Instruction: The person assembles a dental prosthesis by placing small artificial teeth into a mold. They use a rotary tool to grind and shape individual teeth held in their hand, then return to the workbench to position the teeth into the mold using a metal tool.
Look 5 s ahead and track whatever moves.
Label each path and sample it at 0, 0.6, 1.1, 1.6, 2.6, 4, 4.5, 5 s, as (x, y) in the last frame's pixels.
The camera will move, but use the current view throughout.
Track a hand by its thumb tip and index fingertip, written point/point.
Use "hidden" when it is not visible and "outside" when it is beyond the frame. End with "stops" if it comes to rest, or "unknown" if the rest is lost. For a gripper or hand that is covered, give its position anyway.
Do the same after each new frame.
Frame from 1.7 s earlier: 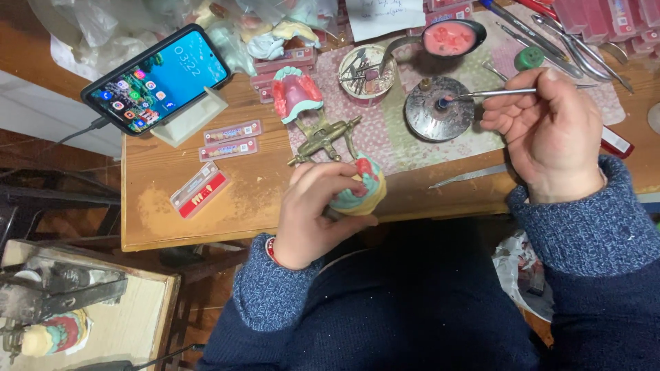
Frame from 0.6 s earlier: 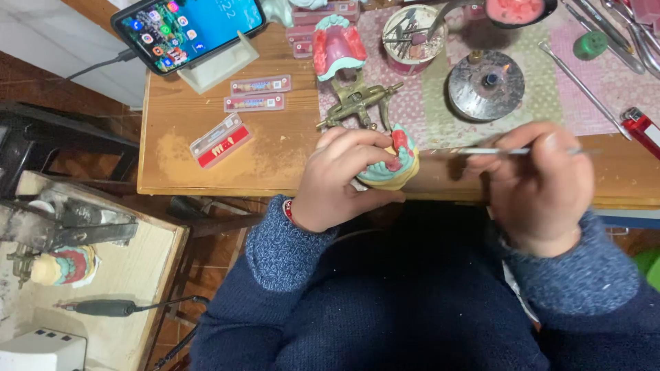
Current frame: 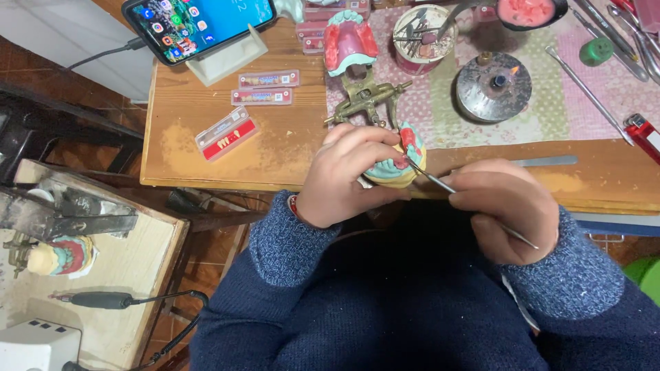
double-ended metal wax knife: (469, 201) (466, 208) (596, 104) (554, 112) stops
small ivory artificial tooth: hidden hidden hidden (445, 146) (403, 131) (383, 150) stops
left hand: (401, 197)/(398, 158) (401, 194)/(398, 156) (393, 183)/(386, 150) (389, 181)/(378, 150) (386, 184)/(374, 152) (391, 181)/(363, 128) stops
right hand: (478, 209)/(462, 195) (476, 217)/(464, 208) (602, 110)/(603, 100) (458, 146)/(455, 138) (413, 130)/(412, 122) (389, 149)/(385, 143) (396, 152)/(383, 141) (392, 160)/(390, 150)

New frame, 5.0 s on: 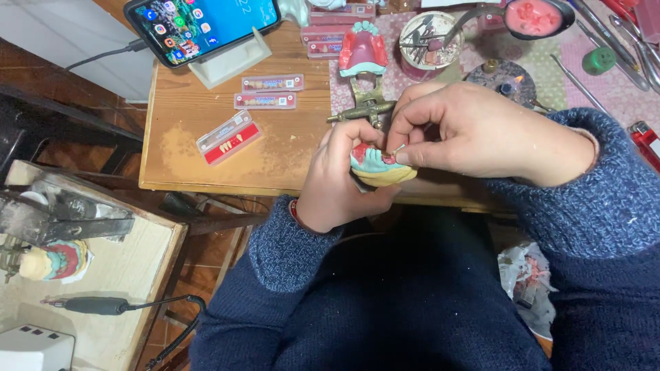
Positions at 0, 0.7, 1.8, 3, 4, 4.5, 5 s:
small ivory artificial tooth: hidden hidden hidden (144, 347) (129, 355) (134, 344) hidden
left hand: (398, 183)/(372, 133) (398, 183)/(369, 131) (289, 158)/(291, 154) (140, 355)/(115, 363) (123, 367)/(109, 367) (127, 358)/(103, 357) outside
right hand: (401, 163)/(398, 154) (409, 164)/(395, 147) (479, 167)/(491, 177) (162, 329)/(159, 338) (141, 342)/(141, 347) (148, 324)/(149, 332) (150, 312)/(153, 312)

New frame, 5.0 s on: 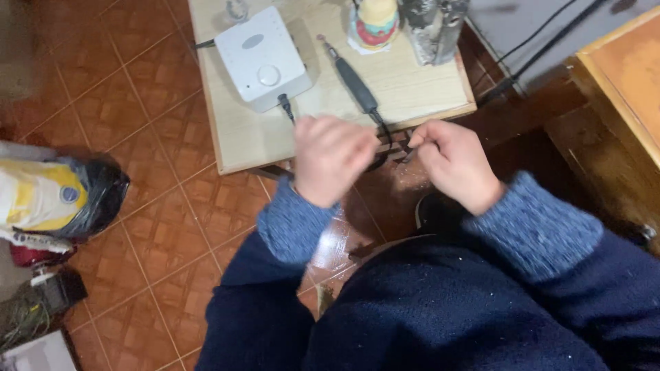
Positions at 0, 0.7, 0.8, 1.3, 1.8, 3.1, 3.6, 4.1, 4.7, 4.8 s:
black rotary handpiece with pink grinding bit: (354, 82) (371, 77) (386, 83) (447, 137) (473, 147) (472, 153) (469, 166) stops
small ivory artificial tooth: hidden hidden hidden hidden (436, 148) (443, 152) (457, 169) stops
left hand: (373, 139)/(368, 133) (307, 81)/(306, 84) (307, 81)/(304, 83) (361, 95)/(362, 87) (433, 156)/(441, 134) (439, 161)/(445, 139) (453, 177)/(461, 156) (450, 177)/(460, 159) (450, 176)/(454, 161) (450, 176)/(454, 159)
right hand: (421, 143)/(416, 144) (371, 96)/(373, 80) (385, 101)/(383, 88) (426, 133)/(421, 133) (446, 145)/(437, 146) (457, 152)/(447, 140) (447, 193)/(457, 170) (446, 187)/(453, 171) stops

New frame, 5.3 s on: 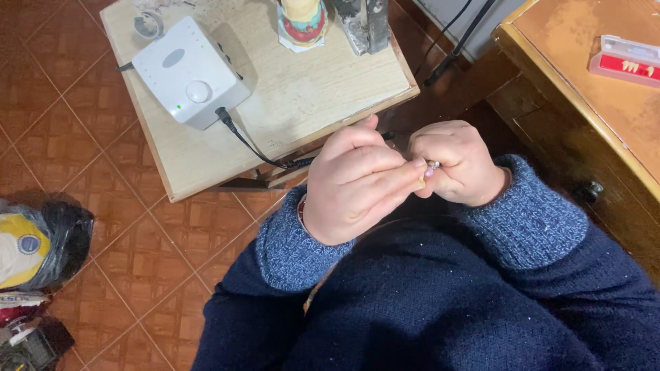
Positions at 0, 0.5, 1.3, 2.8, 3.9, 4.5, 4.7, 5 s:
left hand: (421, 185)/(426, 167) (420, 185)/(425, 173) (418, 191)/(420, 176) (395, 170)/(406, 151) (409, 182)/(411, 167) (419, 189)/(422, 173) stops
right hand: (413, 199)/(420, 169) (409, 197)/(422, 170) (409, 200)/(434, 171) (410, 164)/(407, 165) (418, 188)/(425, 175) (414, 207)/(426, 177) stops

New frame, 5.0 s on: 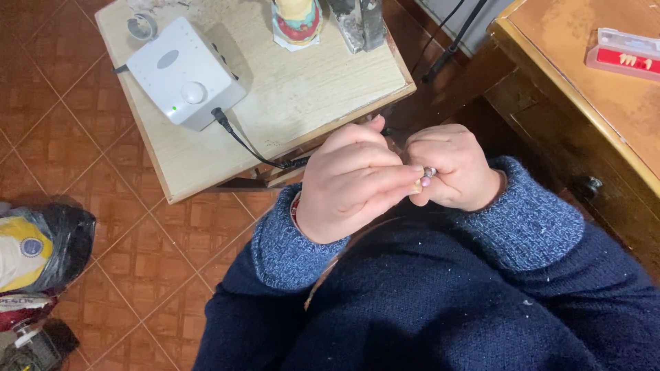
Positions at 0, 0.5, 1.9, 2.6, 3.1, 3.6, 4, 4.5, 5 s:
black rotary handpiece with pink grinding bit: (430, 172) (422, 175) (426, 171) (426, 174) (402, 128) (283, 85) (309, 86) (299, 90) (299, 90)
small ivory artificial tooth: (418, 183) (416, 186) (416, 185) (415, 184) hidden hidden hidden (632, 242) outside
left hand: (415, 189)/(415, 175) (411, 191)/(418, 175) (412, 190)/(420, 174) (413, 189)/(412, 175) (305, 131)/(303, 131) (260, 89)/(261, 87) (288, 92)/(287, 88) (636, 255)/outside outside
right hand: (410, 203)/(426, 175) (418, 201)/(401, 182) (405, 202)/(419, 177) (406, 201)/(428, 175) (395, 131)/(397, 119) (289, 96)/(280, 82) (338, 109)/(337, 104) (622, 242)/(599, 233) outside

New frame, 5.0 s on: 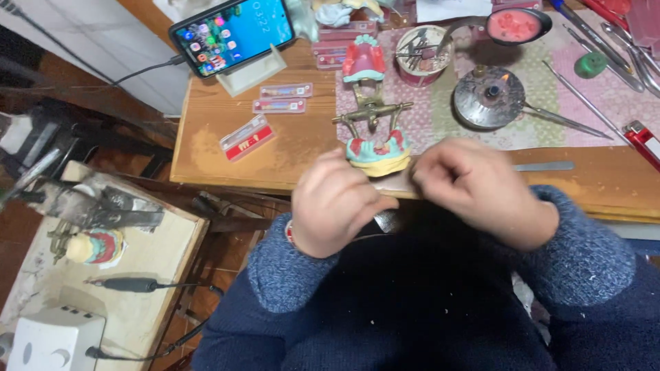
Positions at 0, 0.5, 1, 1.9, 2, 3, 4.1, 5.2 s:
dental casts on a hinged brass articulator: (372, 111) (373, 119) (379, 116) (380, 118) stops
double-ended metal wax knife: (566, 122) (566, 122) (573, 121) (579, 117) (578, 118) (576, 119) (572, 118) (481, 212)
small ivory artificial tooth: (381, 148) (388, 149) (402, 146) (405, 147) (411, 152) (416, 157) stops
small ivory artificial tooth: (372, 189) (474, 132) hidden hidden hidden hidden hidden hidden
left hand: (393, 205)/(370, 192) (390, 188)/(382, 144) (410, 183)/(402, 133) (413, 188)/(413, 134) (418, 194)/(418, 137) (424, 200)/(424, 138) (422, 199)/(426, 140) (423, 196)/(429, 142)
right hand: (419, 183)/(419, 180) (480, 148)/(479, 138) (582, 126)/(587, 132) (585, 112)/(558, 109) (585, 113)/(559, 114) (584, 117)/(559, 120) (579, 112)/(554, 110) (470, 204)/(457, 195)

